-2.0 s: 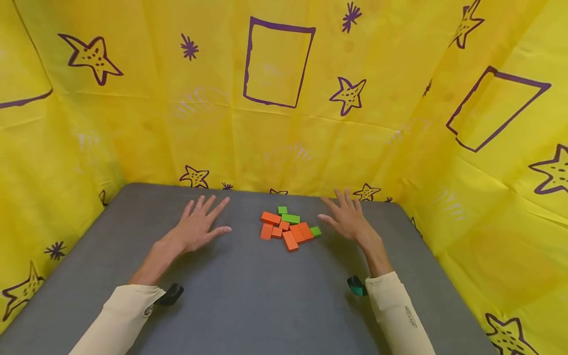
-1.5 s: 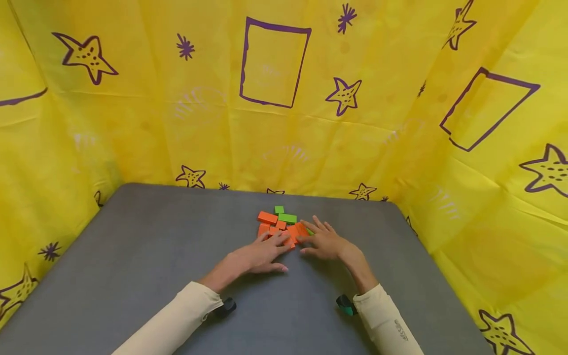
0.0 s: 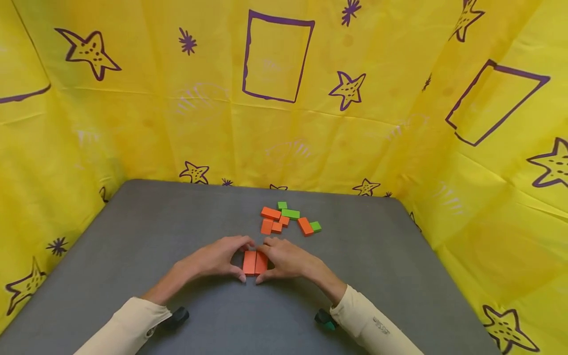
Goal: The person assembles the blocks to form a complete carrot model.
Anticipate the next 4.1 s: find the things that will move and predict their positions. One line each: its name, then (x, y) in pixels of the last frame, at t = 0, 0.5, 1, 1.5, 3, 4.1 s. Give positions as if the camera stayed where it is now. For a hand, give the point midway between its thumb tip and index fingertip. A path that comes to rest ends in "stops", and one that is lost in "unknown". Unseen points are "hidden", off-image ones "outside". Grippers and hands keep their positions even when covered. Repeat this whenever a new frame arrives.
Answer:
orange rectangular block: (305, 226) (305, 226) (305, 226) (305, 226) (302, 242) (271, 262)
left hand: (247, 267) (246, 266) (248, 266) (248, 264) (251, 279) (251, 277)
right hand: (253, 270) (252, 271) (251, 269) (250, 270) (297, 246) (258, 267)

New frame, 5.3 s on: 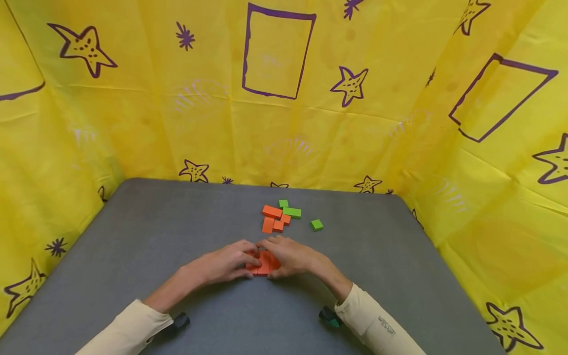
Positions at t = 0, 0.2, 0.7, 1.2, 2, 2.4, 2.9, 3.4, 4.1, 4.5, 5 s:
small orange square block: (279, 226) (279, 226) (278, 224) (293, 243) (259, 285) (257, 280) stops
small orange square block: (286, 219) (286, 219) (286, 219) (286, 219) (286, 219) (286, 219) (286, 219) (286, 219) (293, 232) (297, 236) (280, 269)
right hand: (257, 265) (257, 264) (274, 241) (287, 248) (254, 291) (262, 297) (263, 295) (269, 252) (291, 237) (290, 241) (274, 274)

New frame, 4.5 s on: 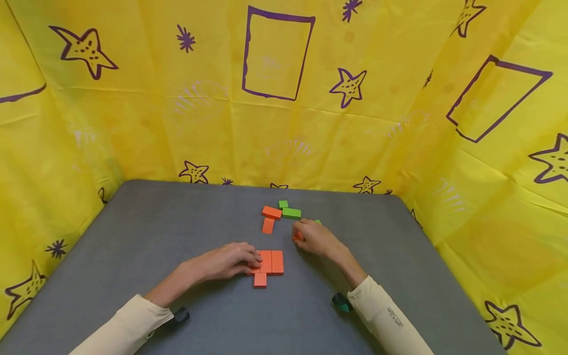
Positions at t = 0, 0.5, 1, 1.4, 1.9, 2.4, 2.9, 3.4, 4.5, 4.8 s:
small orange square block: (297, 237) (280, 269) (274, 278) stops
orange rectangular block: (272, 212) (272, 212) (272, 212) (272, 212) (272, 212) (272, 212) (271, 213) (286, 225) (266, 293) (264, 294)
right hand: (290, 242) (274, 274) (266, 285) (266, 285) (266, 285) (269, 263) (276, 225) (282, 236) (272, 298) (271, 303)

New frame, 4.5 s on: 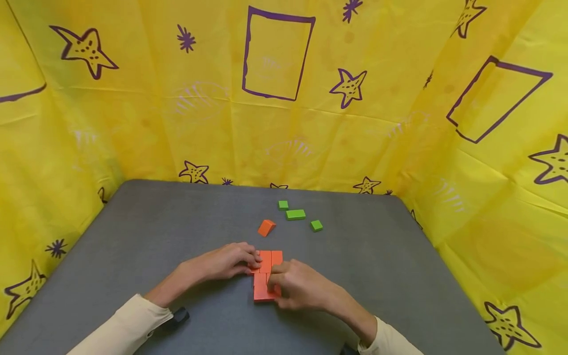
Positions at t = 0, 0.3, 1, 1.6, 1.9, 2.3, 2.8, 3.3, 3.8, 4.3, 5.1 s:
orange triangular block: (266, 228) (266, 228) (266, 228) (265, 228) (276, 226) (290, 229) (287, 245) (264, 305) stops
right hand: (272, 298) (271, 303) (265, 303) (260, 225) (274, 228) (288, 233) (285, 254) (266, 313) (264, 312) (263, 313) (303, 234)

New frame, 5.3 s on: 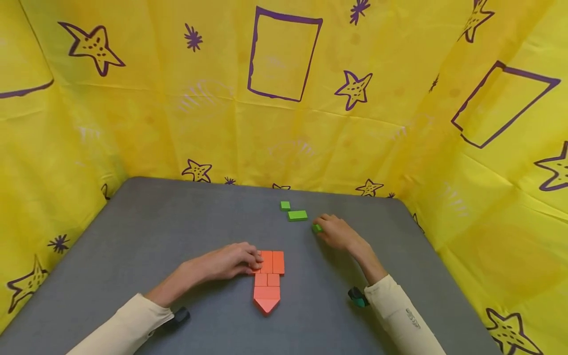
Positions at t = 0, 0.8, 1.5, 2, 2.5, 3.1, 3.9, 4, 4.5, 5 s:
green rectangular block: (297, 215) (297, 216) (268, 244) stops
small green square block: (317, 228) (317, 228) (317, 228) (317, 228) (317, 228) (315, 227) (290, 235) (285, 237) stops
right hand: (312, 230) (298, 220) (268, 242) (267, 244) (267, 245) (310, 226) (286, 239) (281, 240) (275, 242) (277, 242)

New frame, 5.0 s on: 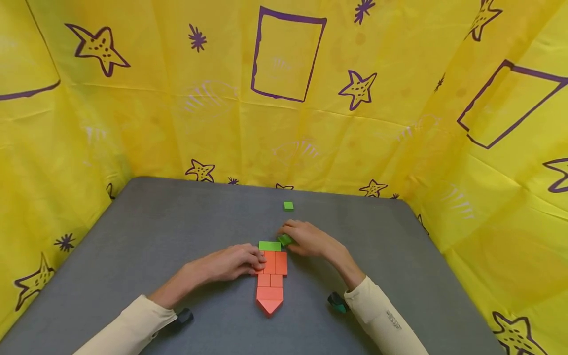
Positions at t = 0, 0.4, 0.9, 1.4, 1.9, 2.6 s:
small green square block: (288, 206) (288, 206) (288, 206) (288, 206) (279, 210) (255, 238)
left hand: (255, 274) (254, 275) (257, 273) (275, 213) (276, 212) (252, 243)
right hand: (280, 243) (283, 260) (283, 267) stops

